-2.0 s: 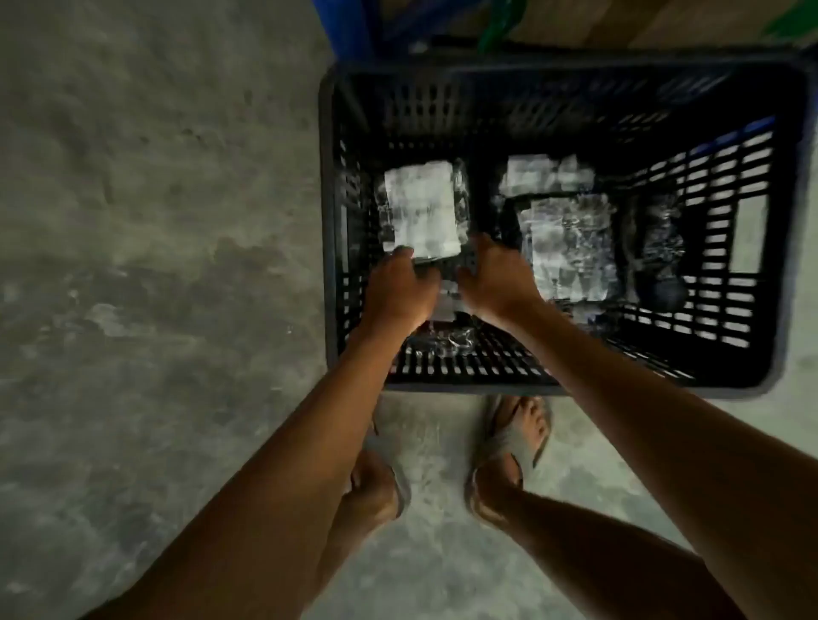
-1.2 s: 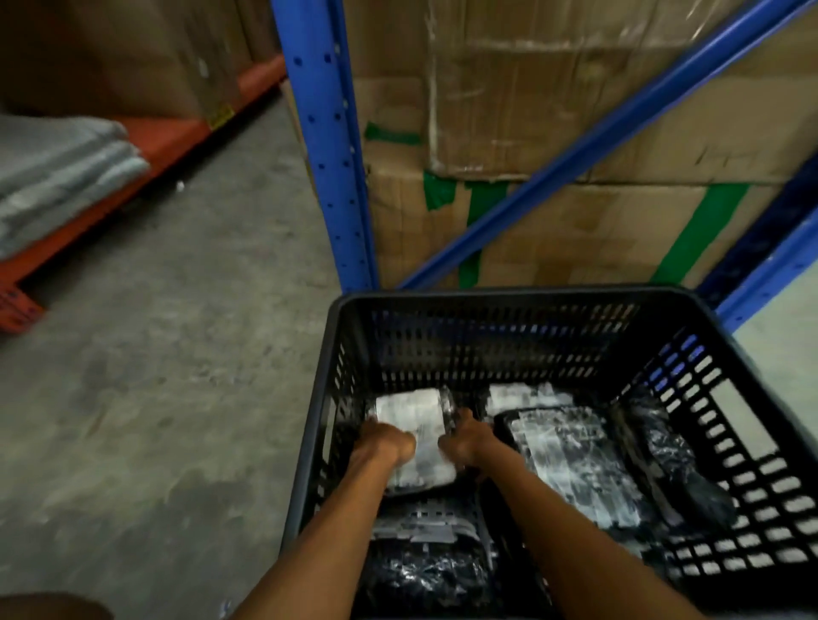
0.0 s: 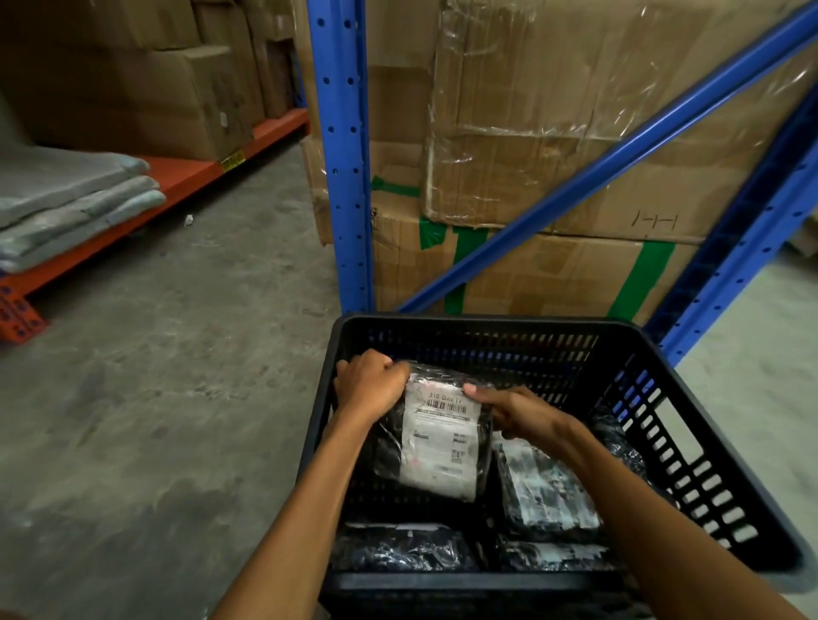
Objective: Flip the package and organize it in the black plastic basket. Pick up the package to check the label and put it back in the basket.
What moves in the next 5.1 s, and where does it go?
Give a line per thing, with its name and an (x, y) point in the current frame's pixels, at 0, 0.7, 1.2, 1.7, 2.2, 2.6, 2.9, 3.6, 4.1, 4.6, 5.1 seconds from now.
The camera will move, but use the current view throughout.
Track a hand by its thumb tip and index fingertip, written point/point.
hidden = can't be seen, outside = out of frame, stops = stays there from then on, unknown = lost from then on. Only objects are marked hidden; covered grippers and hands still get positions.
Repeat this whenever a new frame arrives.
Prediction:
black wrapped package with white label: (435, 432) (412, 438) (408, 450) (409, 441) (409, 441) (409, 441) (409, 441) hidden hidden hidden hidden
black wrapped package with large plain white label: (403, 550) (403, 550) (403, 550) (403, 550) (416, 522) (448, 424) (429, 394) (410, 422) (443, 440) stops
black package with barcode and QR label: (547, 486) (547, 486) (547, 486) (547, 486) (547, 486) (547, 486) (547, 486) (547, 486) (548, 479) (531, 455) (513, 378)
left hand: (402, 362)/(399, 382) (386, 415)/(373, 409) (378, 431)/(375, 423) (341, 512)/(373, 489) (351, 510)/(374, 507) (385, 367)/(398, 375) (390, 359)/(381, 350) (380, 405)/(373, 404) (480, 457)/(521, 412) (481, 472)/(510, 415) (460, 334)/(474, 364)
right hand: (462, 386)/(466, 416) (422, 435)/(441, 407) (422, 456)/(450, 409) (488, 530)/(426, 475) (461, 524)/(437, 496) (489, 393)/(469, 386) (462, 366)/(448, 378) (416, 413)/(433, 412) (575, 454)/(542, 413) (582, 501)/(544, 427) (554, 338)/(545, 336)

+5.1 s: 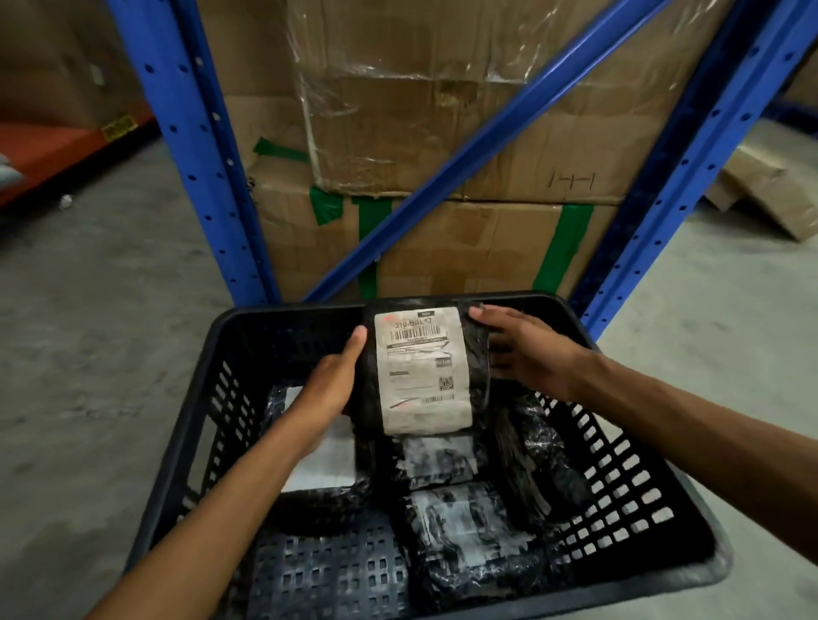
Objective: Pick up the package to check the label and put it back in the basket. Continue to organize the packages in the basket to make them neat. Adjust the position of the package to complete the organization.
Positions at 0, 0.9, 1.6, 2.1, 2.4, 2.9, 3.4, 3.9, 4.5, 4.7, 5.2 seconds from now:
black package with barcode and QR label: (423, 369) (313, 414) stops
small black package with barcode and QR label: (437, 459) (437, 459) (436, 430) (438, 428) (450, 427) (467, 391) (456, 420) (444, 415) (456, 445) (467, 491) (467, 491)
left hand: (362, 324)/(385, 355) (305, 413)/(274, 361) (431, 459)/(424, 449) (429, 452)/(392, 423) (430, 420)/(422, 420) (433, 380)/(417, 374) (425, 396)/(390, 385) (398, 428)/(391, 412) (418, 455)/(390, 392) (421, 485)/(436, 451) (416, 542)/(441, 513)
right hand: (466, 320)/(460, 318) (362, 402)/(369, 360) (456, 453)/(461, 414) (456, 421)/(455, 425) (458, 402)/(460, 411) (486, 388)/(486, 378) (449, 392)/(459, 385) (437, 423)/(469, 399) (469, 455)/(465, 430) (494, 460)/(458, 429) (524, 550)/(496, 527)

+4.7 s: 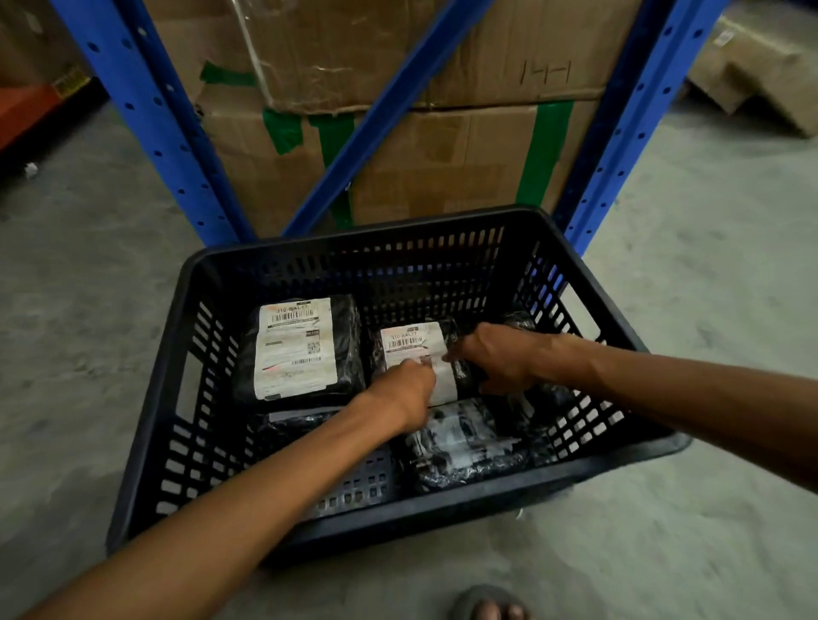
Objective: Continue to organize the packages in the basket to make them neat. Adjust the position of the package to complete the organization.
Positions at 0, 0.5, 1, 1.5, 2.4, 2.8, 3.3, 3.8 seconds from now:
black package with loose white label: (463, 442) (457, 444) (450, 392) (432, 328) (442, 334) (426, 342) stops
black package in shiny clear wrap: (537, 390) (537, 390) (537, 390) (537, 390) (537, 390) (516, 386) (511, 368) (473, 286)
left hand: (410, 405)/(425, 375) (410, 455)/(434, 430) (397, 353)/(411, 375) (410, 305)/(409, 325) (439, 338)/(431, 330) (515, 462)/(491, 436) (502, 420)/(500, 403) (417, 278)/(404, 256)
right hand: (478, 375)/(443, 351) (511, 453)/(485, 437) (493, 332)/(473, 333) (455, 313)/(456, 292) (481, 316)/(458, 309) (530, 382)/(502, 374) (537, 358)/(490, 330) (503, 204)/(489, 243)

